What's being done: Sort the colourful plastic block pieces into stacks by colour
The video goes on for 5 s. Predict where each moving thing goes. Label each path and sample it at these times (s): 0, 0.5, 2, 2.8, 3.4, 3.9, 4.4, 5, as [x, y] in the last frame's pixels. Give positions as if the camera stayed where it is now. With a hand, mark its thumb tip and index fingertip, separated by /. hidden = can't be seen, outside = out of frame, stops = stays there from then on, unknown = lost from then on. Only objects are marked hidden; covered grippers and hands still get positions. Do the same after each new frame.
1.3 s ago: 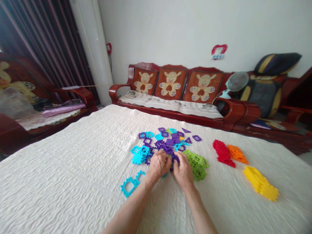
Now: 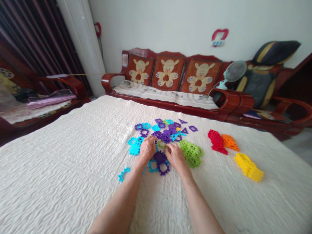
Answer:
yellow solid square block piece: [178, 129] [178, 129] [178, 129] [178, 129] [178, 129] [178, 129] [178, 129] [171, 128]
green solid square block piece: [165, 122] [165, 122] [165, 122] [169, 112] [195, 141] stops
purple triangle block piece: [182, 122] [182, 122] [182, 122] [182, 122] [182, 122] [174, 123] hidden hidden
left hand: [153, 142]/[158, 140] [152, 141]/[157, 139] [171, 144]/[173, 139] [169, 142]/[170, 140] [169, 142]/[170, 140] [167, 141]/[166, 134] [167, 141]/[166, 132] [162, 133]/[163, 125]
right hand: [166, 149]/[165, 146] [164, 149]/[163, 147] [181, 132]/[178, 130] [169, 113]/[167, 111] [186, 125]/[187, 121] [173, 123]/[173, 125] [178, 126]/[177, 127] [172, 125]/[168, 123]

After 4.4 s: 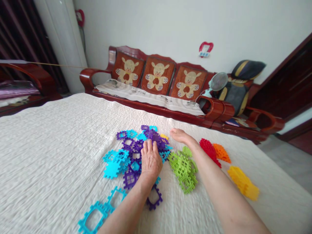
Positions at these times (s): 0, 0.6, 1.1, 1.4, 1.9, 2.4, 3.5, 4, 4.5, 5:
yellow solid square block piece: [164, 137] [160, 137] [161, 138] [161, 138] [161, 138] [163, 138] [202, 192] [198, 191] [255, 200] [254, 203]
left hand: [156, 154]/[155, 142] [150, 145]/[152, 134] [164, 159]/[166, 154] [159, 159]/[161, 151] [163, 168]/[165, 161] [165, 141]/[163, 139] [184, 166]/[184, 165] [168, 153]/[168, 150] [168, 153]/[168, 149] [170, 154]/[170, 150]
right hand: [169, 135]/[167, 135] [162, 135]/[158, 131] [208, 174]/[203, 165] [208, 176]/[202, 167] [207, 176]/[201, 166] [206, 176]/[200, 166] [220, 195]/[213, 183] [208, 204]/[200, 190] [267, 212]/[256, 198] [254, 203]/[261, 195]

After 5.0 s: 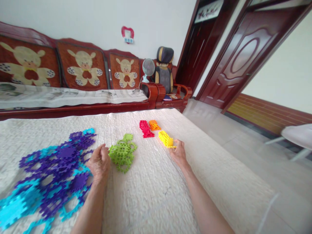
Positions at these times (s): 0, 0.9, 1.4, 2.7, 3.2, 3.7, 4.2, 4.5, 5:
green solid square block piece: [128, 137] [128, 137] [128, 137] [127, 131] [125, 131] [126, 126] stops
left hand: [103, 149]/[105, 145] [103, 148]/[105, 145] [100, 151]/[100, 145] [113, 137]/[115, 134] [113, 137]/[115, 134] [113, 137]/[114, 134] [111, 137]/[113, 134] stops
right hand: [171, 147]/[173, 140] [164, 143]/[172, 136] [153, 150]/[155, 139] [131, 131]/[128, 127] [124, 132]/[129, 127] [125, 128]/[128, 125] [128, 127]/[129, 125] [126, 127]/[126, 125] [123, 144]/[121, 141]

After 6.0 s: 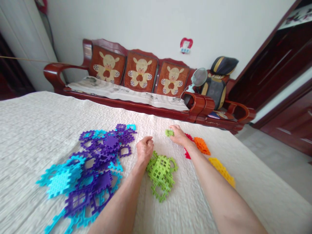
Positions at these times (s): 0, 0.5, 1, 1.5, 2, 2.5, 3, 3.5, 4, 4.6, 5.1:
green window block piece: hidden [152, 156] [162, 139] [163, 145] [170, 131] [169, 133] [169, 133] [169, 133] [169, 133] hidden hidden
green lattice square block piece: hidden hidden [165, 164] [165, 164] [165, 164] [165, 164] [167, 165] [170, 148] [170, 149] [169, 131] [170, 132]
left hand: [150, 141]/[152, 138] [145, 138]/[146, 134] stops
right hand: [173, 136]/[169, 128] [156, 152]/[154, 150] [166, 141]/[166, 141] [168, 151]/[160, 142] [172, 134]/[168, 128] [172, 146]/[167, 141] [174, 172]/[158, 162] [176, 155]/[164, 144] [168, 153]/[169, 146] [172, 134]/[167, 127] [166, 159]/[162, 153]

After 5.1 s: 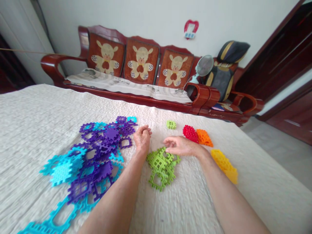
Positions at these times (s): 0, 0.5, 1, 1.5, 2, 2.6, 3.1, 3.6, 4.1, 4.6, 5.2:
green open frame block piece: [169, 153] [167, 142] [172, 141] [172, 138] [172, 126] [172, 125] [172, 126] [171, 124] [170, 124] [170, 124] [173, 124]
right hand: [167, 150]/[163, 144] [171, 142]/[164, 140] [173, 144]/[169, 139] [172, 142]/[169, 133] [174, 132]/[170, 122] [174, 131]/[170, 122] [174, 131]/[171, 122] [173, 125]/[169, 116] [173, 129]/[166, 118] [174, 129]/[167, 117] [175, 147]/[172, 148]

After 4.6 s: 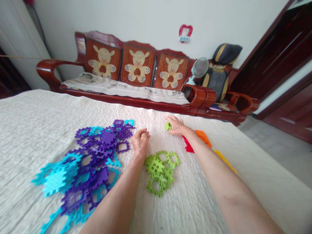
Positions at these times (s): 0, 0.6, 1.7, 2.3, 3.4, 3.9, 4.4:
green open frame block piece: [168, 126] [171, 126] [171, 126] [170, 127] [196, 152] [198, 164] hidden
green open frame block piece: [173, 159] [172, 155] [164, 144] stops
right hand: [172, 131]/[165, 120] [174, 150]/[171, 150] [169, 148]/[162, 139] [171, 137]/[165, 126] [200, 159]/[187, 146] [205, 172]/[189, 156] [171, 149]/[161, 140]

